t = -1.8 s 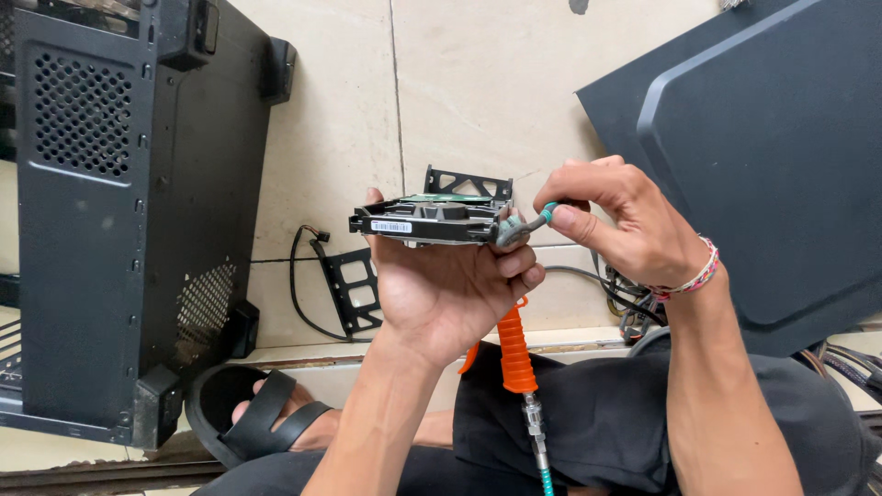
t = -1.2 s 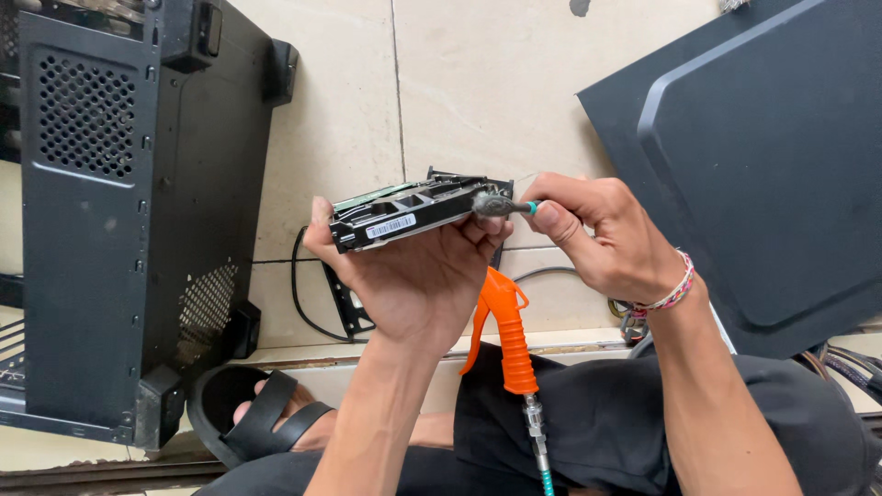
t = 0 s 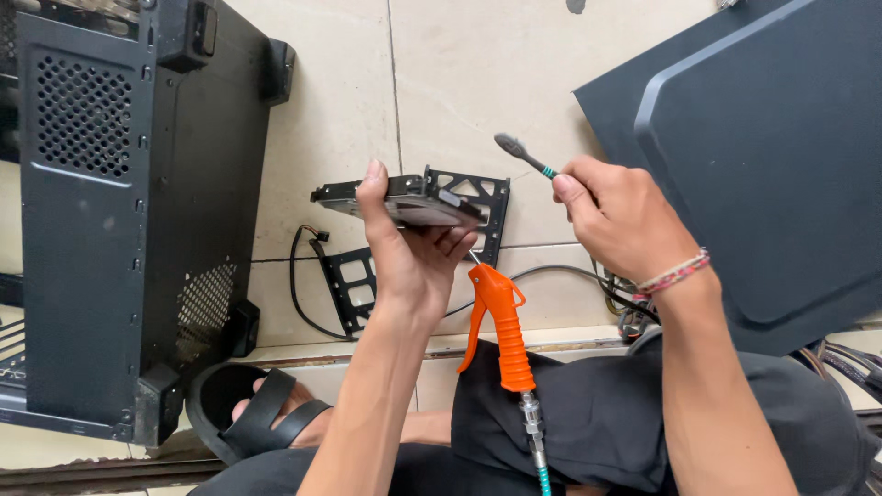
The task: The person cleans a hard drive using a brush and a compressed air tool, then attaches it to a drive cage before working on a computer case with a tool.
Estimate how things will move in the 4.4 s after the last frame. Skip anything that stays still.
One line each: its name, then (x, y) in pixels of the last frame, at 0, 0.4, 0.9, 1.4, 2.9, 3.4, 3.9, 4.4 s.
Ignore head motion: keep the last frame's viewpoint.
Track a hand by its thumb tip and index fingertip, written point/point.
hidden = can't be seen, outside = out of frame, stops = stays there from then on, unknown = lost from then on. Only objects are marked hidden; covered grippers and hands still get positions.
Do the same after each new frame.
hard drive with green label: (402, 203) (416, 199) (359, 192) (351, 190) (350, 193) (358, 175) (396, 164) (409, 171)
teal toothbrush: (562, 180) (519, 194) (513, 179) stops
orange air blow gun: (502, 317) (502, 317) (528, 281) (512, 351) (502, 373) (543, 353) (567, 358) (565, 350)
left hand: (377, 177)/(446, 206) (448, 177)/(461, 212) (378, 162)/(402, 193) (412, 188)/(352, 233) (302, 177)/(383, 183) (395, 223)/(411, 174) (432, 240)/(360, 159) (401, 233)/(363, 151)
right hand: (568, 189)/(564, 218) (511, 219)/(538, 203) (521, 308)/(522, 276) (508, 343)/(479, 364) (488, 375)/(459, 401) (529, 349)/(491, 376) (547, 356)/(517, 389) (546, 352)/(508, 377)

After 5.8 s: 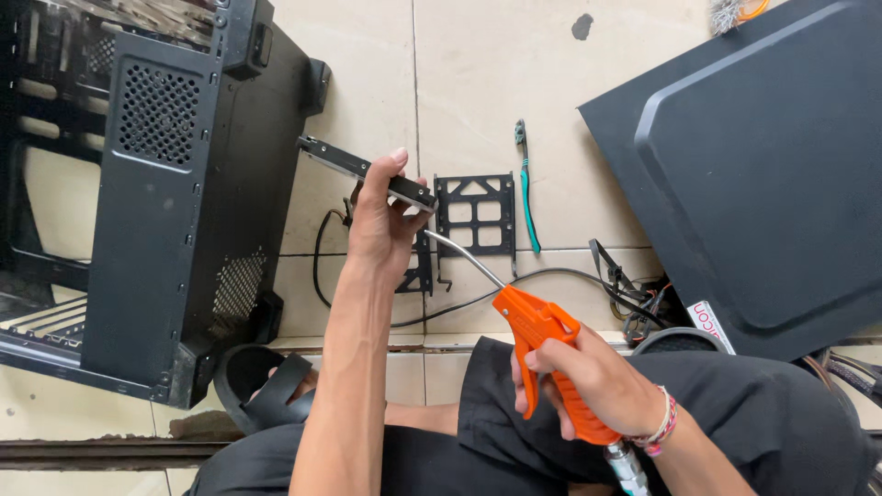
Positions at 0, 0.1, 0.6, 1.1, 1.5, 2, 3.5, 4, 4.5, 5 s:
hard drive with green label: (367, 174) (371, 176) (416, 159) (520, 216) (635, 343) outside outside outside outside outside
orange air blow gun: (549, 347) (545, 340) (555, 325) (524, 363) (524, 363) (524, 363) hidden hidden hidden hidden
left hand: (402, 164)/(400, 175) (414, 163)/(411, 185) (457, 213)/(365, 156) (562, 275)/(473, 196) (605, 348)/(579, 297) outside outside outside outside outside
right hand: (530, 363)/(526, 394) (525, 354)/(517, 381) (533, 333)/(518, 355) (566, 273)/(547, 279) (667, 358)/(645, 324) outside outside outside outside outside

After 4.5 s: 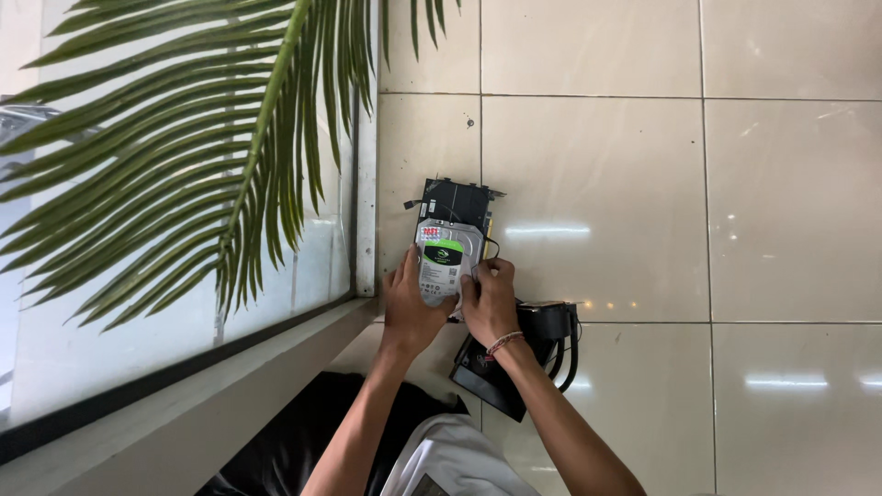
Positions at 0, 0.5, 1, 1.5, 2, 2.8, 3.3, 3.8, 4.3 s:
left hand: (457, 304)/(415, 250) (448, 299)/(415, 245) (435, 290)/(410, 250) (405, 269)/(426, 281) (427, 278)/(419, 259) (428, 271)/(409, 264) (444, 279)/(405, 261) (433, 283)/(408, 260) (426, 294)/(430, 309)
right hand: (468, 284)/(475, 282) (467, 282)/(480, 257) (458, 286)/(481, 257) (486, 275)/(479, 287) (439, 290)/(479, 258) (469, 273)/(472, 252) (455, 280)/(477, 259) (457, 288)/(481, 253) (475, 302)/(480, 291)

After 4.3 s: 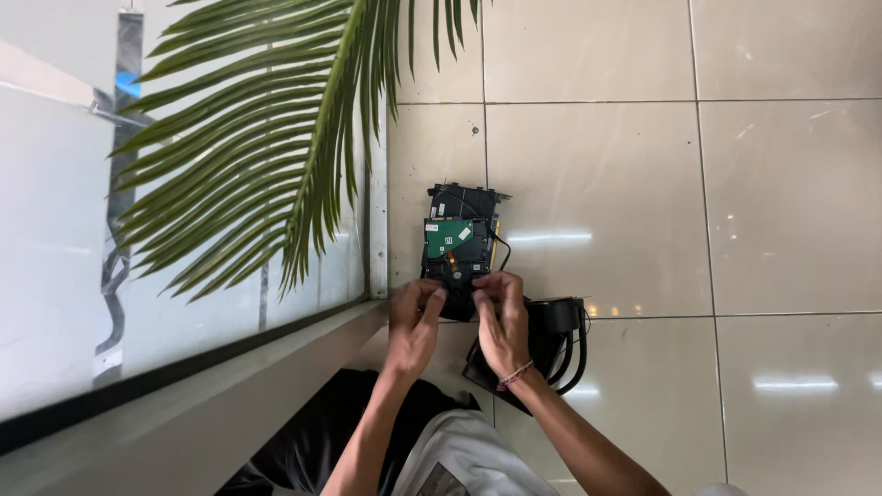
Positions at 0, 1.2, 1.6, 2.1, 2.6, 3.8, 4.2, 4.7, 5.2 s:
black drive tray: hidden outside outside outside outside outside outside outside (415, 492)
left hand: (437, 292)/(441, 307) outside outside outside outside outside outside outside outside/(329, 491)
right hand: (484, 299)/(488, 289) outside outside outside outside/(134, 470) outside (155, 468)/(151, 474) outside/(228, 495) (466, 474)/(449, 441)

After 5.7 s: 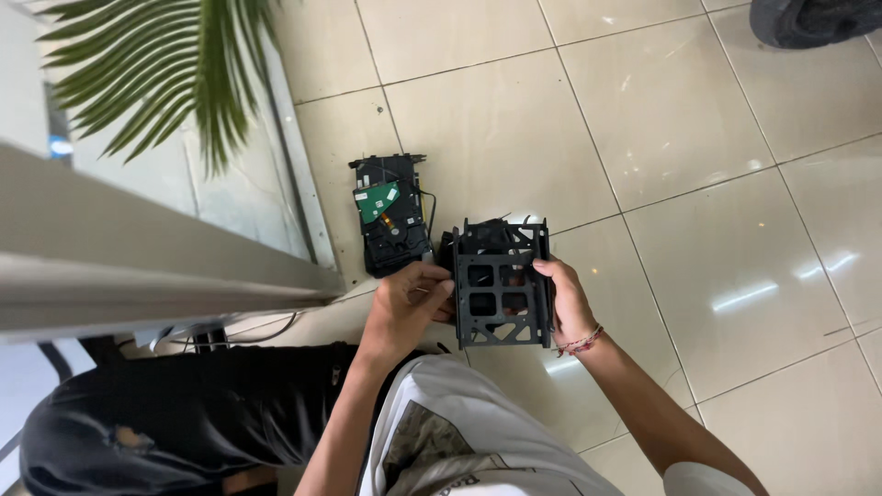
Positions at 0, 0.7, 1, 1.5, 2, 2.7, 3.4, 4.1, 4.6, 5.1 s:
black drive tray: (502, 282) (501, 176) (481, 180) (469, 178) (469, 178) (469, 178) hidden hidden hidden hidden
black drive tray: (499, 289) (500, 178) (480, 182) (468, 181) (468, 181) (468, 181) hidden hidden hidden hidden
left hand: (454, 294)/(453, 285) (442, 205)/(450, 221) (435, 198)/(447, 210) (449, 194)/(455, 230) (369, 295)/(383, 296) outside outside unknown
right hand: (533, 275)/(522, 267) (522, 173)/(533, 173) (511, 190)/(513, 188) (526, 197)/(509, 199) (410, 285)/(408, 296) outside outside unknown

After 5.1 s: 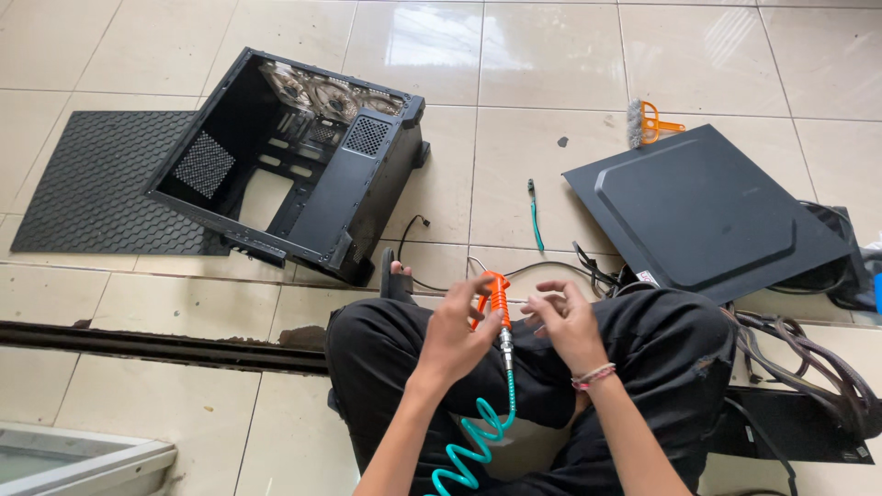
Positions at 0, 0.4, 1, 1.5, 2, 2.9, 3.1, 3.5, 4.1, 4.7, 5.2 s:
orange air blow gun: (495, 296) (487, 293) (289, 240) (267, 311) (291, 324) (250, 322) stops
black computer case: (289, 165) (289, 165) (289, 165) (289, 165) (289, 165) (296, 163) (297, 160) (307, 146) (303, 149) (320, 175) (324, 186)
thin black cable: (524, 269) (524, 269) (524, 269) (524, 269) (524, 269) (524, 269) (524, 269) (524, 269) (473, 276) (537, 211) (685, 210)
left hand: (500, 324)/(493, 292) (518, 361)/(495, 336) (310, 387)/(290, 337) (288, 387)/(278, 368) (315, 386)/(308, 374) (332, 272)/(289, 228) (340, 277)/(310, 225) (362, 236)/(337, 185) (380, 236)/(366, 196) (394, 252)/(390, 236) (410, 266)/(407, 249)
right hand: (534, 306)/(540, 301) (501, 315)/(508, 292) (453, 270)/(444, 271) (357, 255)/(375, 249) (316, 341)/(320, 329) (380, 252)/(394, 247) (349, 269)/(375, 253) (385, 215)/(405, 204) (473, 290)/(473, 287) (537, 246)/(533, 249) (645, 228)/(638, 230)

